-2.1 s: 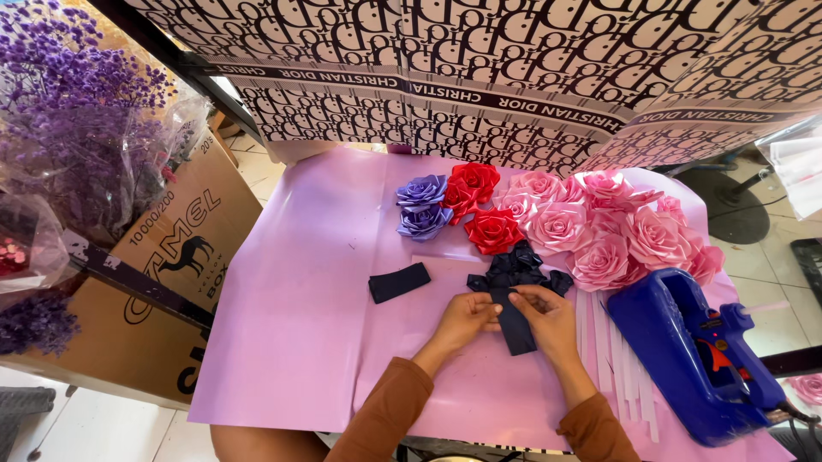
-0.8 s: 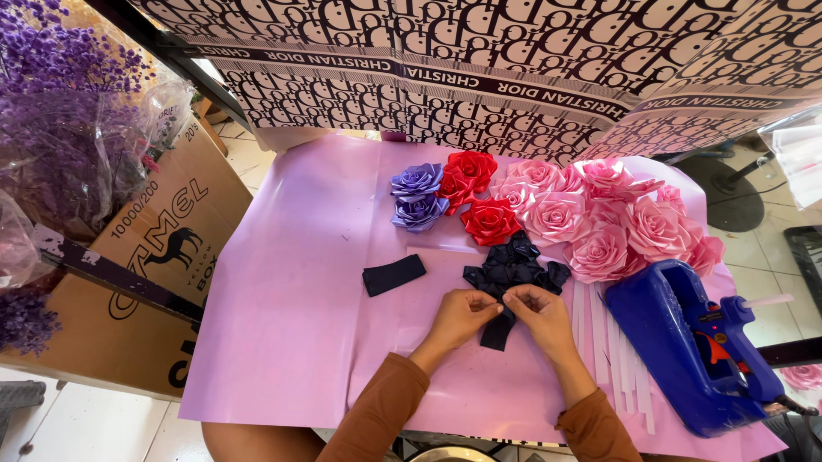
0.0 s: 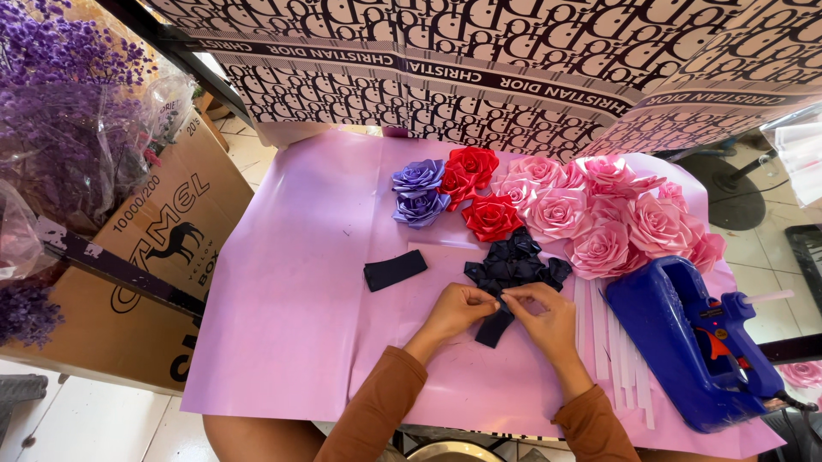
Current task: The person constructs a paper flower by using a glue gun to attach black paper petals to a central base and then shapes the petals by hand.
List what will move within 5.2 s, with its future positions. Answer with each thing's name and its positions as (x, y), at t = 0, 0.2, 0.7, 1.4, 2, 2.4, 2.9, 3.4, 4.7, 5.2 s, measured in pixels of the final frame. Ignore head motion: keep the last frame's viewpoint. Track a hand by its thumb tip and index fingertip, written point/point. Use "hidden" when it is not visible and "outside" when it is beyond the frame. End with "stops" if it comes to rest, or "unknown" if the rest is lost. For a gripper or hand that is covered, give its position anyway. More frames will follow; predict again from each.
black ribbon petal: (493, 325) (481, 321) (479, 318) (481, 311) (489, 280) (521, 278) (519, 276) (514, 280) (539, 327) (541, 330)
blue glue gun: (735, 338) (735, 338) (735, 338) (735, 338) (735, 338) (735, 338) (735, 338) (735, 338) (644, 417) (648, 426)
left hand: (497, 304)/(500, 302) (490, 299)/(494, 298) (479, 292)/(484, 298) (491, 309)/(489, 311) (503, 301)/(498, 296) (495, 289)/(493, 286) (490, 290)/(491, 286) (499, 300)/(492, 298) (543, 345)/(540, 341) (543, 349)/(543, 342)
right hand: (503, 296)/(505, 293) (501, 298)/(501, 303) (499, 301)/(496, 305) (496, 310)/(498, 309) (507, 292)/(508, 291) (495, 298)/(500, 298) (511, 286)/(512, 286) (667, 300)/(673, 301) (621, 428)/(613, 400) (624, 437)/(614, 423)

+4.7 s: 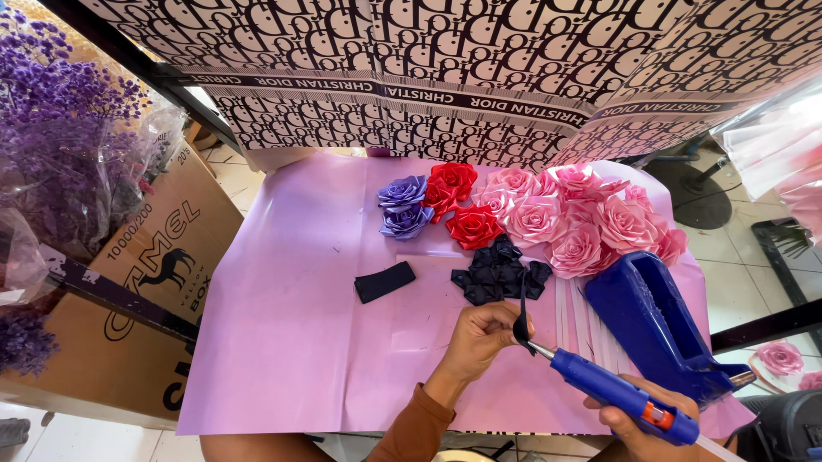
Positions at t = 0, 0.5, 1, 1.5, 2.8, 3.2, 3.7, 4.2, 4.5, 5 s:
black ribbon petal: (521, 321) (523, 324) (520, 324) (516, 342) (507, 285) (513, 296) (514, 290) (515, 299) stops
blue glue gun: (623, 398) (626, 405) (625, 411) (694, 363) (717, 338) stops
left hand: (526, 338)/(523, 334) (525, 341)/(526, 334) (524, 338)/(523, 334) (509, 329)/(510, 322) (483, 300)/(481, 297) (486, 304)/(483, 300) stops
right hand: (603, 409)/(595, 386) (605, 416)/(596, 406) (602, 422)/(595, 417) (698, 384)/(666, 395) (504, 308)/(501, 309) (493, 302)/(498, 310) (491, 305)/(501, 310) stops

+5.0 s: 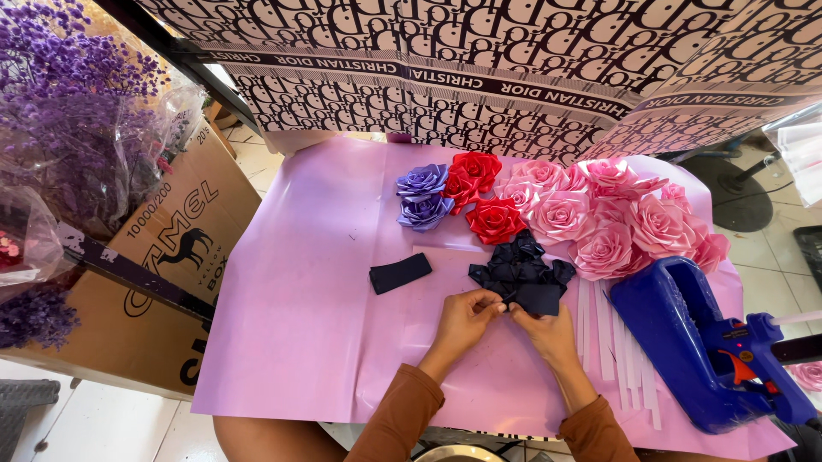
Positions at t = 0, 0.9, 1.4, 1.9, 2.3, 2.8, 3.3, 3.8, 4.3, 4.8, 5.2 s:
blue glue gun: (760, 362) (760, 362) (760, 362) (760, 362) (750, 331) (573, 351) (569, 352) (569, 353) (692, 336) (752, 343) (689, 341)
right hand: (515, 307)/(517, 309) (522, 296)/(524, 299) (525, 299)/(529, 298) (781, 346)/(821, 353) (711, 343)/(745, 352) (567, 361)/(582, 355) (563, 362)/(581, 354) (563, 363)/(582, 359) (690, 343)/(722, 358) (733, 340)/(766, 364) (674, 351)/(696, 347)

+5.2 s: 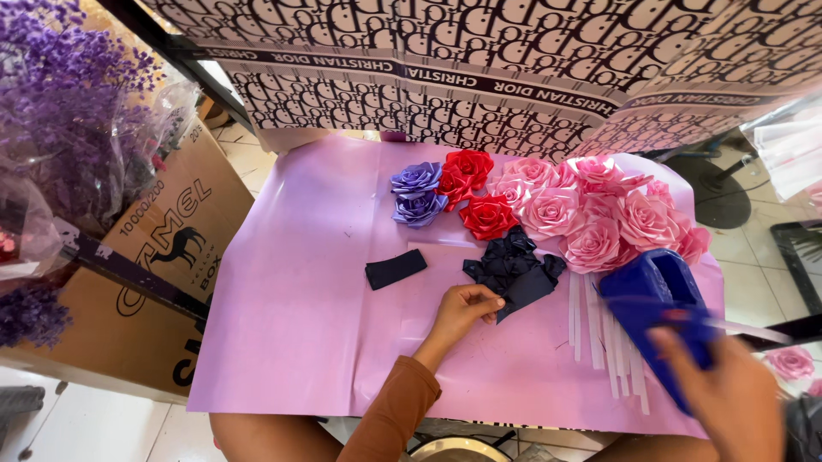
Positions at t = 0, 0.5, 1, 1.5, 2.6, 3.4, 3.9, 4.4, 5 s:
black ribbon petal: (524, 290) (524, 292) (518, 290) (511, 275) (515, 283) (524, 293) (531, 297) stops
blue glue gun: (674, 323) (739, 314) (752, 321) (733, 339) stops
right hand: (660, 336)/(680, 333) (715, 317)/(761, 343) (728, 319)/(758, 354) (717, 320)/(728, 316) (507, 315)/(512, 311) (511, 310)/(531, 315) (511, 312)/(507, 319) stops

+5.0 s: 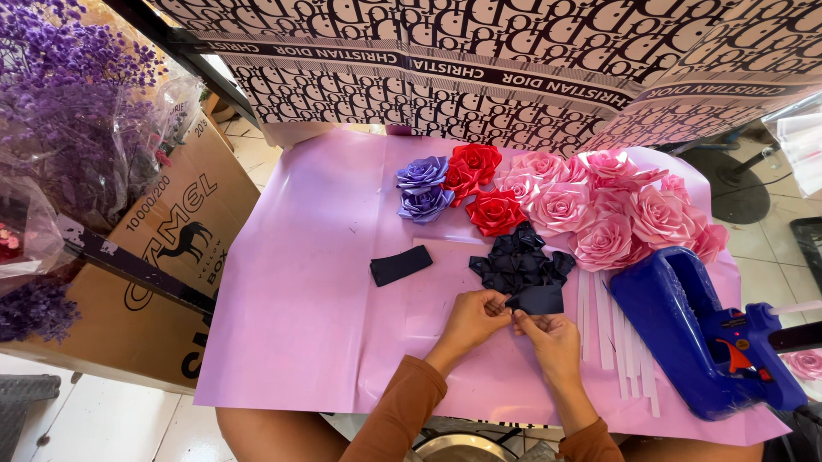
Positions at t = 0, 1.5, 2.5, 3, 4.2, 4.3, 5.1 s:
black ribbon petal: (537, 300) (517, 292) (487, 290) (500, 293) (502, 307) stops
left hand: (509, 314)/(506, 314) (501, 300)/(502, 282) (497, 286)/(500, 281) (506, 293)/(505, 286) (513, 300)/(511, 299) stops
right hand: (517, 312)/(512, 324) (533, 286)/(537, 280) (509, 297)/(505, 298) (516, 297)/(515, 295) (518, 295)/(519, 299) (517, 295)/(519, 297) (516, 295)/(522, 289)

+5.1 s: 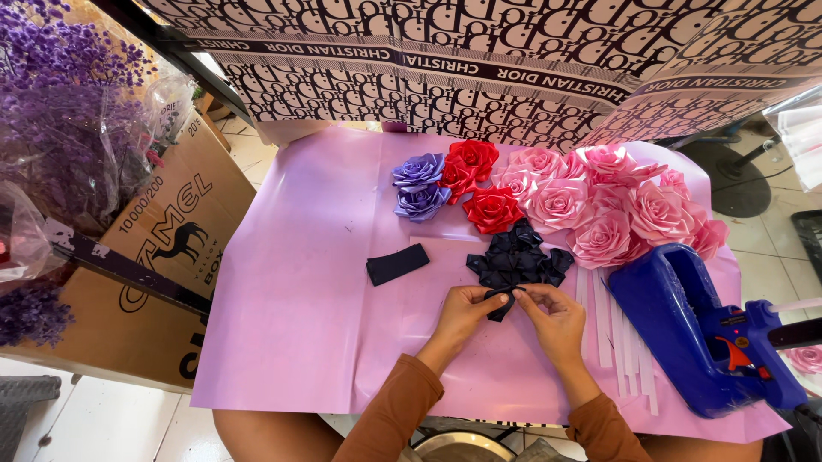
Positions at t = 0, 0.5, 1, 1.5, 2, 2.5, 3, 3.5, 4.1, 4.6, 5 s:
black ribbon petal: (501, 303) (495, 306) (489, 296) (496, 302) (518, 291) (527, 296) (519, 305) (515, 301) (516, 313) (535, 345) (549, 358)
blue glue gun: (755, 348) (755, 348) (755, 348) (755, 348) (755, 348) (755, 348) (755, 348) (755, 348) (746, 328) (715, 353) (661, 418)
left hand: (510, 297)/(507, 295) (505, 295)/(502, 294) (501, 297)/(499, 290) (508, 309)/(501, 309) (504, 293)/(504, 292) (510, 309)/(510, 306) (506, 298)/(505, 295) (511, 297)/(509, 290) (506, 309)/(504, 300) (518, 332)/(522, 329) (533, 347)/(540, 343)
right hand: (515, 293)/(520, 288) (511, 294)/(508, 294) (515, 302)/(510, 285) (508, 302)/(510, 299) (499, 301)/(508, 305) (507, 298)/(516, 304) (518, 295)/(519, 293) (523, 291)/(519, 295) (713, 330)/(788, 321) (685, 361)/(711, 357) (626, 432)/(621, 414)

